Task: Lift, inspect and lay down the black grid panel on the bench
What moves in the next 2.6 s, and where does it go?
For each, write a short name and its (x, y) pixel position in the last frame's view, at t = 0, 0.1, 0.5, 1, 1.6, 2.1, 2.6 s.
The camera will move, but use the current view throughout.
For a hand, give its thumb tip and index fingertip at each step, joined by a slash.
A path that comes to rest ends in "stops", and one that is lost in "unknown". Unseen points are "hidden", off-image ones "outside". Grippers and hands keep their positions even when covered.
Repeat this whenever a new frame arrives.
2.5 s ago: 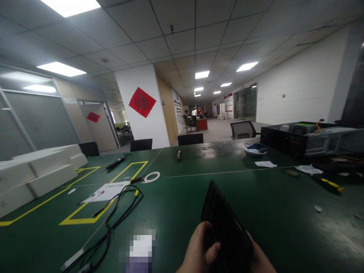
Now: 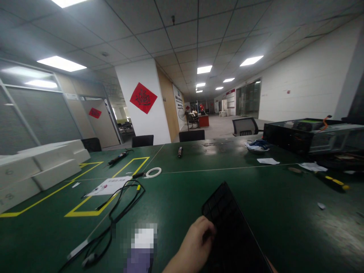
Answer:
black grid panel: (232, 231) (232, 232) (227, 229) (221, 225) (163, 194) (159, 193) (159, 193)
small black handheld device: hidden hidden hidden hidden (239, 233) (269, 224) (297, 214)
left hand: (208, 240)/(216, 237) (208, 242)/(216, 236) (204, 224)/(205, 223) (203, 228)/(201, 216) (144, 197)/(148, 193) (126, 226)/(134, 212) (128, 210)/(127, 207)

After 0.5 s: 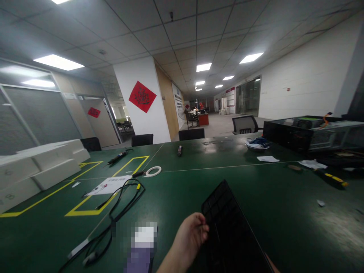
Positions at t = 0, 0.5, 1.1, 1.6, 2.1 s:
black grid panel: (227, 226) (221, 223) (163, 193) (159, 192) (159, 192)
small black handheld device: hidden hidden (238, 231) (267, 221) (296, 211)
left hand: (203, 222)/(204, 221) (203, 226)/(200, 214) (144, 196)/(147, 192) (126, 225)/(134, 210) (127, 208)/(127, 206)

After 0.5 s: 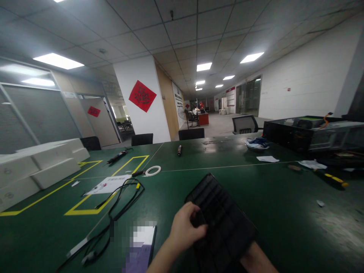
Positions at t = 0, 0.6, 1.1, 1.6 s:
black grid panel: (220, 222) (162, 192) (158, 191) (158, 191)
small black handheld device: hidden (237, 230) (267, 221) (295, 211)
left hand: (202, 225)/(199, 213) (143, 195)/(147, 191) (125, 224)/(134, 210) (127, 208)/(126, 205)
right hand: (229, 238)/(223, 227) (238, 237)/(230, 215) unknown

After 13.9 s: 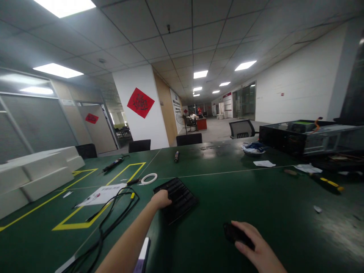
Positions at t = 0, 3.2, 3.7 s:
black grid panel: (176, 199) (242, 239) (242, 239)
left hand: (172, 195)/(170, 192) (217, 243)/(225, 237) (225, 247)/(222, 230)

